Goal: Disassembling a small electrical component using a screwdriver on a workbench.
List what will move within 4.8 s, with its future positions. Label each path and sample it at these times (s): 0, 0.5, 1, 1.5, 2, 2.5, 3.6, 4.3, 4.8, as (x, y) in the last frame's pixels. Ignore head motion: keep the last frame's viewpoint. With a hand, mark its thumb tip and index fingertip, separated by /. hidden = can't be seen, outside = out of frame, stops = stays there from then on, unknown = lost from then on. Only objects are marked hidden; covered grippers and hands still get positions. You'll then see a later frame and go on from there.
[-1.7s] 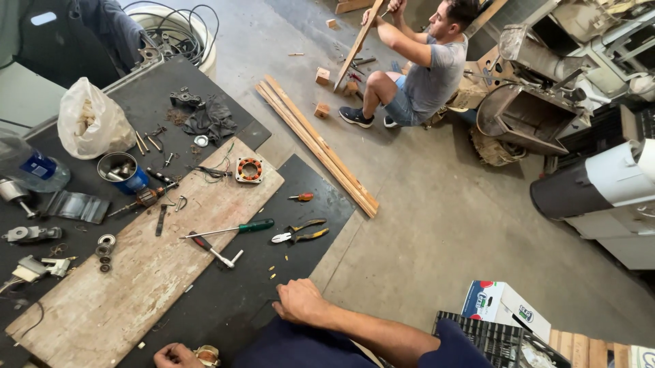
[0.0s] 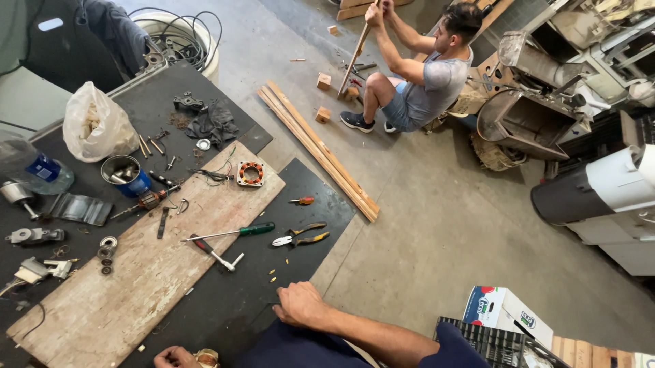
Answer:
long red-handled screwdriver: hidden hidden hidden hidden (271, 281) (256, 277) hidden hidden hidden
right hand: (274, 307)/(289, 303) (274, 306)/(290, 301) (271, 306)/(286, 300) (269, 303)/(283, 294) (279, 287)/(286, 287) (275, 291)/(270, 277) outside outside outside

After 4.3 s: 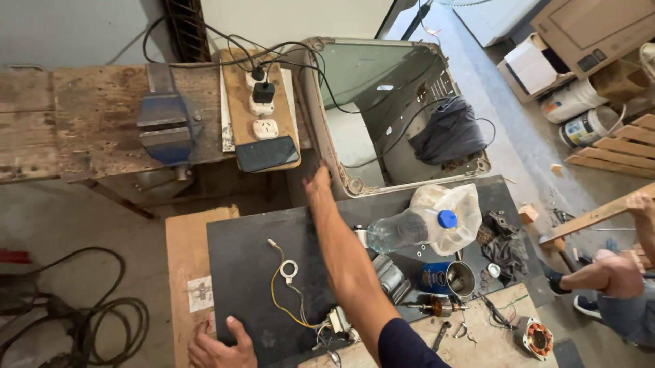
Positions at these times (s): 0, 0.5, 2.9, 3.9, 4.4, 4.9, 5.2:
long metal pry bar: hidden (311, 111) (644, 345) outside outside hidden hidden
left hand: (227, 318)/(210, 323) (227, 312)/(211, 319) (552, 337)/(545, 323) unknown
right hand: (321, 161)/(316, 165) (323, 134)/(320, 142) (550, 364)/outside outside outside outside outside

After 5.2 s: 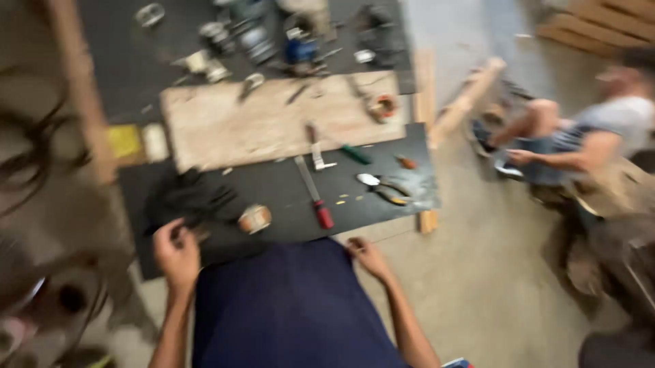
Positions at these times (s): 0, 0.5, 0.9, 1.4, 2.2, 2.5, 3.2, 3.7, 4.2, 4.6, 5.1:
long red-handled screwdriver: (314, 195) (314, 193) (319, 218) (292, 228) (269, 214) (278, 208) (293, 209) (292, 208) (290, 198) (292, 197) (292, 206)
left hand: (185, 232)/(182, 222) (245, 202)/(243, 197) (241, 182)/(241, 182) (239, 183)/(248, 189) stops
right hand: (348, 247)/(347, 243) (318, 217)/(328, 201) (327, 241)/(326, 233) (302, 244)/(291, 234) (278, 239)/(276, 231) (292, 222)/(286, 220) (312, 219)/(302, 219) (309, 219)/(299, 218) (307, 203)/(299, 208) (313, 198)/(305, 204) (308, 214)/(300, 215)

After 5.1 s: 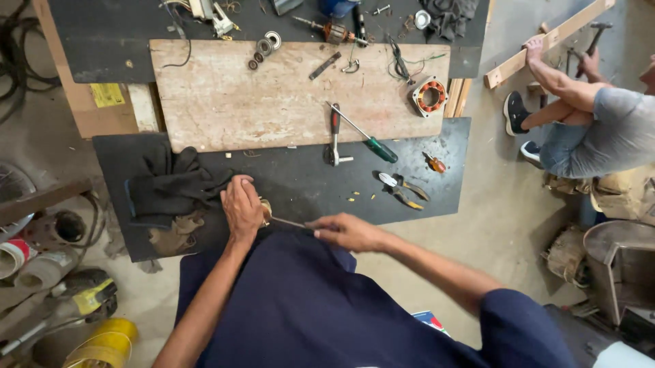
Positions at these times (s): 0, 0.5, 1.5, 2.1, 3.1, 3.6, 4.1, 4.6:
long red-handled screwdriver: (299, 225) (301, 232) (305, 229) (303, 229) (304, 207) (308, 210) (310, 239) (350, 207)
left hand: (245, 181)/(252, 181) (246, 181)/(251, 182) (246, 181)/(252, 183) (245, 181)/(252, 183) (247, 180)/(254, 181) (249, 181)/(256, 181) (250, 181)/(252, 180) (264, 181)/(254, 181)
right hand: (316, 234)/(306, 229) (319, 240)/(308, 231) (321, 238)/(311, 231) (320, 238)/(310, 230) (326, 206)/(315, 208) (328, 207)/(318, 210) (326, 250)/(315, 239) (351, 234)/(355, 222)

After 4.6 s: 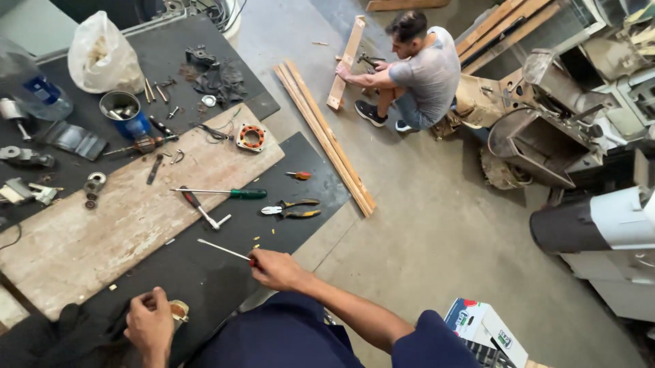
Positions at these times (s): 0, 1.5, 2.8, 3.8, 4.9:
small motor stator with copper winding: (177, 313) (196, 294) (206, 291) (196, 285) (189, 283)
long red-handled screwdriver: (231, 252) (213, 252) (207, 247) (216, 248) (216, 248)
left hand: (158, 291)/(153, 299) (216, 285)/(191, 289) (217, 291)/(196, 283) (198, 296)/(190, 275) (203, 303)/(167, 284)
right hand: (252, 272)/(252, 262) (240, 266)/(236, 252) (236, 262)/(232, 249) (198, 292)/(183, 278) (198, 294)/(180, 278)

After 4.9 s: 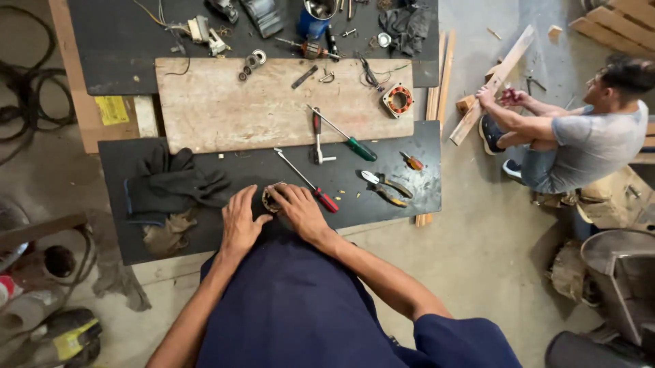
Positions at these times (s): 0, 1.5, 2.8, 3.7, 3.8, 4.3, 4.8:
small motor stator with copper winding: (273, 198) (283, 199) (277, 198) (289, 214) (288, 213) (292, 221) (292, 217)
beige curved stator insert: hidden (280, 195) (261, 174) stops
left hand: (271, 220)/(255, 186) (286, 208)/(279, 184) (243, 204)/(243, 199) (280, 211)/(275, 208) (284, 213)/(275, 208) (257, 208)/(261, 201) (270, 194)/(274, 192)
right hand: (274, 212)/(269, 190) (277, 224)/(287, 180) (267, 211)/(284, 181) (291, 210)/(298, 205) (289, 209)/(299, 202) (300, 209)/(304, 210) (297, 180)/(296, 190)

